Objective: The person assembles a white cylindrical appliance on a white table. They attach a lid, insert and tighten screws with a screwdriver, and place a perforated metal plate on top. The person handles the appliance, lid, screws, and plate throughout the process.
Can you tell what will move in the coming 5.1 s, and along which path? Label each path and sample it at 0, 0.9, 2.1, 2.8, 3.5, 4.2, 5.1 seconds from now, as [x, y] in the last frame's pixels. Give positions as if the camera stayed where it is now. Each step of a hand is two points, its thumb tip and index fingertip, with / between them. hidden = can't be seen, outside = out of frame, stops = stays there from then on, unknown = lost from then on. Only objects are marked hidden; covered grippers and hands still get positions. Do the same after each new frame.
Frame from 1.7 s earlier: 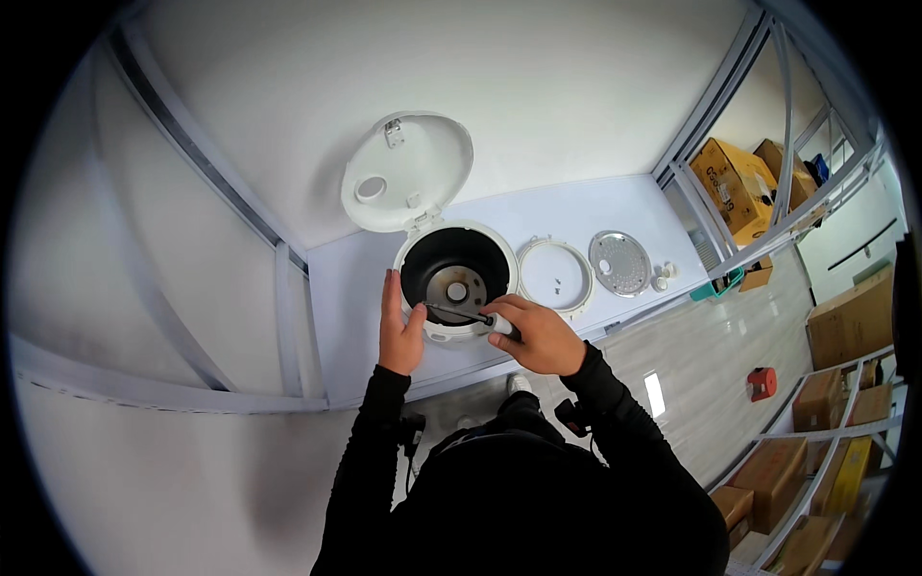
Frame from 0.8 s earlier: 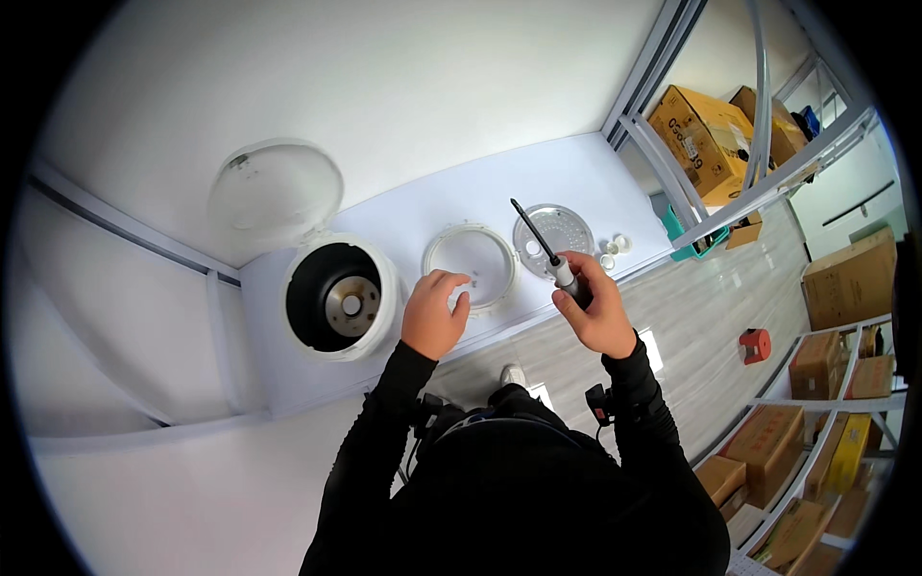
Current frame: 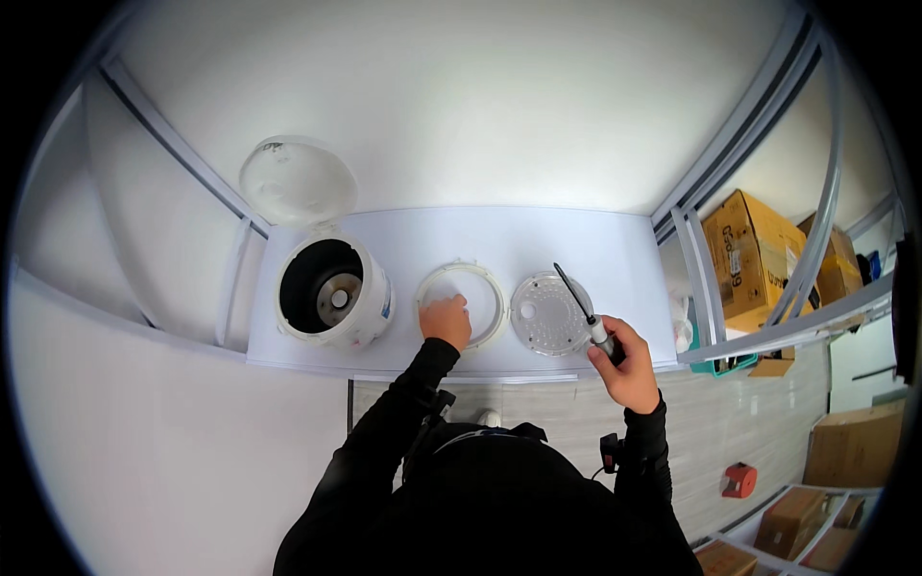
gray-handled screwdriver: [595, 327] [521, 320] [358, 311] [332, 277] [335, 261] [327, 255] [329, 255]
small metal screw: hidden [453, 277] [325, 254] [310, 216] [310, 210] [312, 206] [301, 205]
left hand: [464, 313]/[462, 305] [446, 283]/[447, 265] [319, 253]/[324, 244] [327, 240]/[341, 225] [334, 262]/[351, 246] [325, 263]/[345, 241] [337, 254]/[355, 244]
right hand: [591, 351]/[597, 324] [534, 347]/[529, 312] [369, 350]/[371, 313] [338, 324]/[335, 287] [320, 307]/[321, 273] [316, 291]/[331, 262] [307, 294]/[328, 263]

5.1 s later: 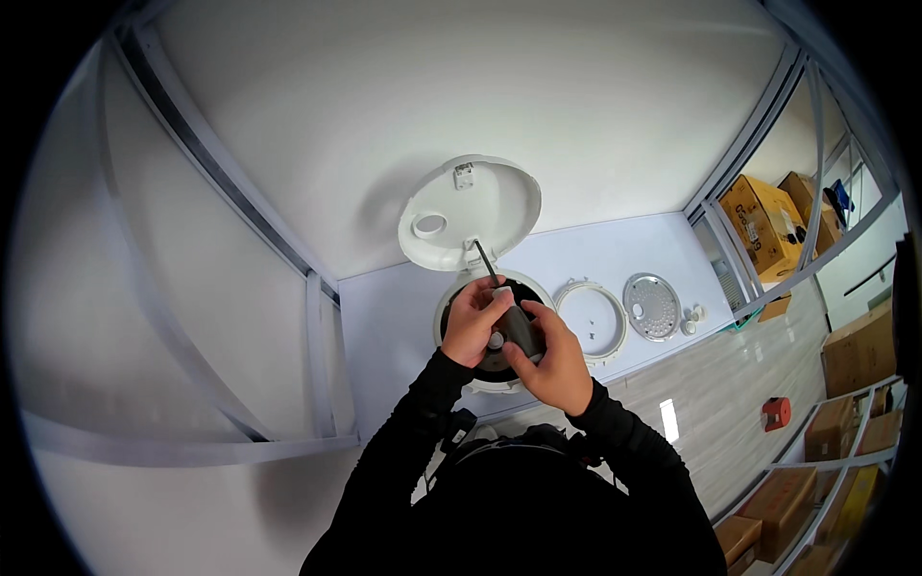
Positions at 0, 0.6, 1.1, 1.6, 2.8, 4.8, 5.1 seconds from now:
gray-handled screwdriver: [501, 294] [504, 292] [500, 291] [504, 291] [599, 304] [671, 306] [669, 309]
left hand: [497, 292]/[503, 279] [498, 294]/[501, 275] [497, 293]/[500, 276] [496, 295]/[500, 276] [578, 345]/[578, 307] [611, 293]/[608, 288] [624, 293]/[621, 288]
right hand: [512, 339]/[526, 300] [521, 329]/[526, 297] [507, 344]/[524, 299] [508, 339]/[525, 295] [604, 326]/[610, 301] [678, 323]/[676, 307] [676, 326]/[672, 308]

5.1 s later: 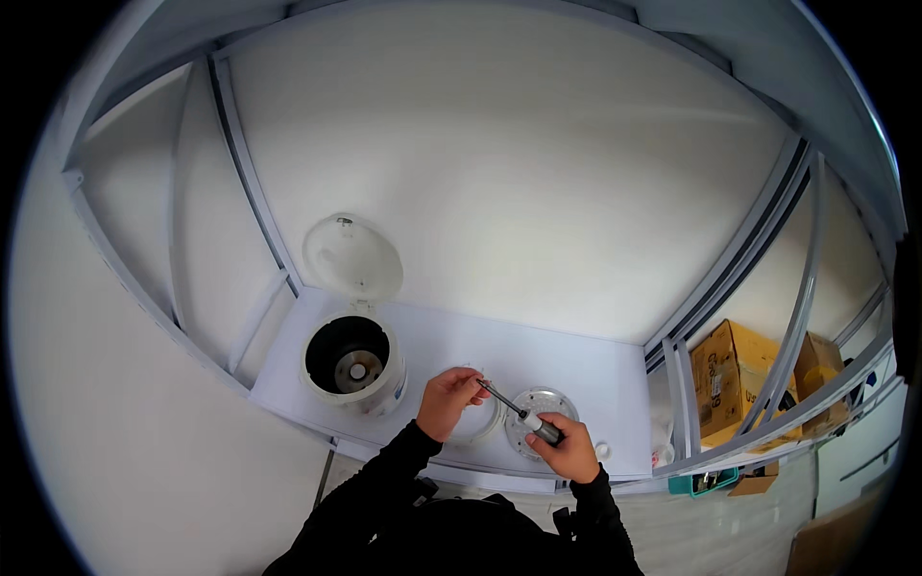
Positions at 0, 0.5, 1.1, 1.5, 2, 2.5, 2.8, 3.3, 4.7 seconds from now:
gray-handled screwdriver: [529, 419] [528, 420] [518, 417] [466, 399] [382, 346] [358, 337] [355, 331] stops
small metal screw: [478, 380] [477, 382] [466, 373] [416, 343] [366, 284] [353, 284] [348, 283] stops
left hand: [475, 380]/[479, 376] [469, 379]/[475, 379] [461, 365]/[469, 372] [422, 351]/[430, 344] [375, 356]/[388, 345] [357, 343]/[371, 340] [356, 339]/[371, 336] [355, 337]/[370, 335] [360, 333]/[377, 326]
right hand: [528, 438]/[536, 420] [529, 439]/[536, 419] [534, 447]/[533, 417] [482, 429]/[478, 400] [372, 387]/[383, 351] [336, 367]/[352, 341] [333, 361]/[350, 338] [333, 358]/[352, 338] [329, 359]/[357, 330]

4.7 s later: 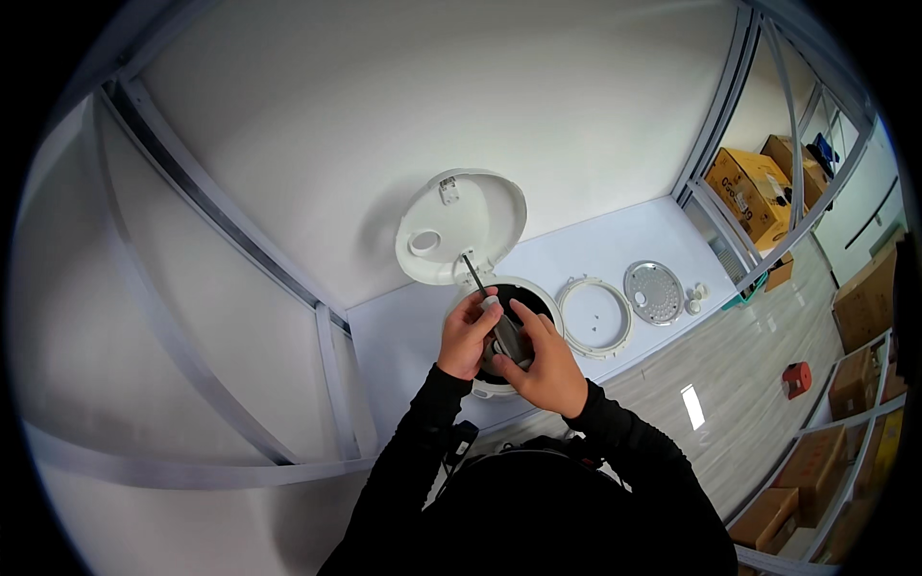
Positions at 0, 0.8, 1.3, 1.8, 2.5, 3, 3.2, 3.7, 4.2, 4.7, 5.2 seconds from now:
gray-handled screwdriver: [490, 304] [495, 299] [498, 298] [499, 299] [501, 302] [523, 308] [575, 314] [672, 286] [682, 277] [675, 286] [676, 289]
left hand: [491, 306]/[494, 289] [489, 306]/[494, 285] [494, 304]/[499, 285] [493, 304]/[497, 283] [497, 310]/[499, 286] [515, 322]/[513, 293] [564, 337]/[564, 303] [604, 319]/[598, 306] [585, 322]/[581, 322] [618, 270]/[617, 268] [618, 277]/[616, 281]
right hand: [504, 350]/[515, 300] [521, 326]/[507, 307] [517, 335]/[511, 323] [516, 334]/[510, 332] [517, 342]/[522, 316] [545, 354]/[546, 316] [595, 344]/[588, 311] [677, 306]/[680, 283] [688, 296]/[688, 271] [684, 301]/[679, 279] [687, 302]/[681, 279]

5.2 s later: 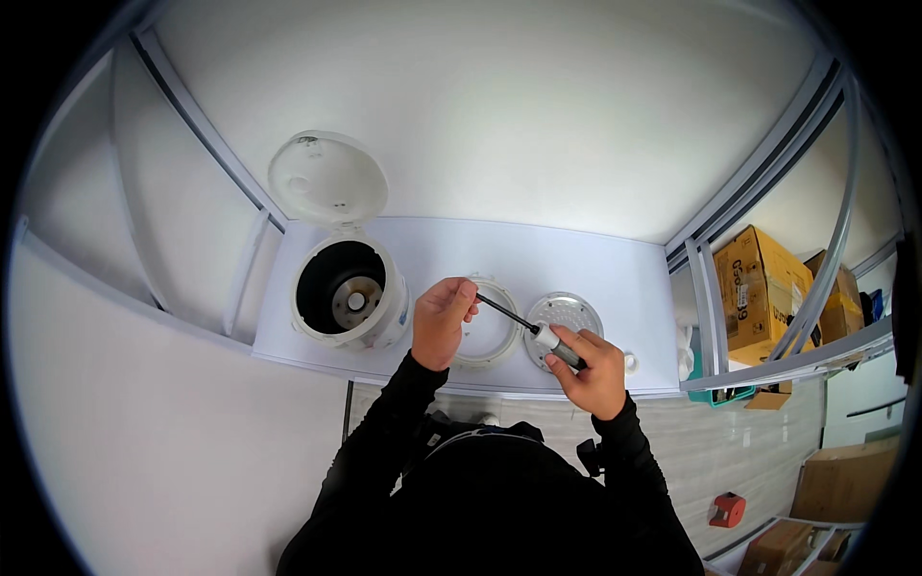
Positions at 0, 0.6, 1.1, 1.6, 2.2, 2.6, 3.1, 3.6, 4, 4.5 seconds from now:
gray-handled screwdriver: [543, 336] [510, 341] [373, 255] [336, 227] [333, 218] [332, 216] [330, 214] [324, 206] [325, 205] [336, 211]
small metal screw: [475, 294] [450, 293] [350, 190] [334, 162] [335, 156] [335, 157] [339, 157] [328, 154] [331, 154] [338, 155]
left hand: [467, 286]/[476, 291] [437, 288]/[443, 277] [375, 272]/[398, 249] [340, 240]/[367, 228] [339, 232]/[365, 218] [339, 230]/[364, 216] [328, 223]/[362, 204] [327, 216]/[361, 197] [327, 220]/[360, 198] [337, 227]/[367, 199]
right hand: [552, 358]/[554, 328] [529, 376]/[521, 336] [376, 306]/[377, 270] [317, 278]/[315, 248] [314, 268]/[313, 237] [311, 266]/[311, 232] [316, 265]/[336, 238] [308, 266]/[305, 232] [310, 271]/[308, 232] [311, 268]/[342, 243]

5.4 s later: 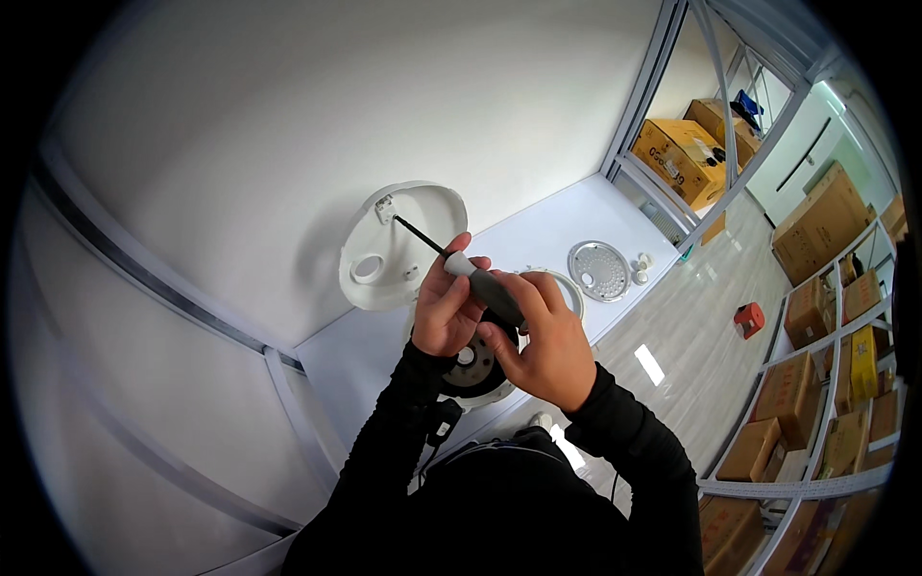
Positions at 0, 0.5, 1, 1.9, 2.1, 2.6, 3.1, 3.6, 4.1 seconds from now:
gray-handled screwdriver: [458, 264] [452, 265] [450, 267] [453, 266] [459, 269] [588, 265] [590, 261] [585, 274] [613, 295]
left hand: [457, 280]/[462, 237] [451, 281]/[459, 239] [446, 282]/[461, 243] [440, 277]/[463, 253] [428, 271]/[445, 241] [508, 334]/[504, 305] [523, 353]/[503, 336] [566, 305]/[560, 291] [544, 325]/[537, 319]
right hand: [493, 319]/[503, 280] [492, 317]/[500, 277] [481, 320]/[490, 284] [481, 322]/[490, 278] [489, 325]/[494, 284] [601, 300]/[605, 268] [612, 287]/[605, 262] [610, 293]/[599, 268] [629, 306]/[622, 287]

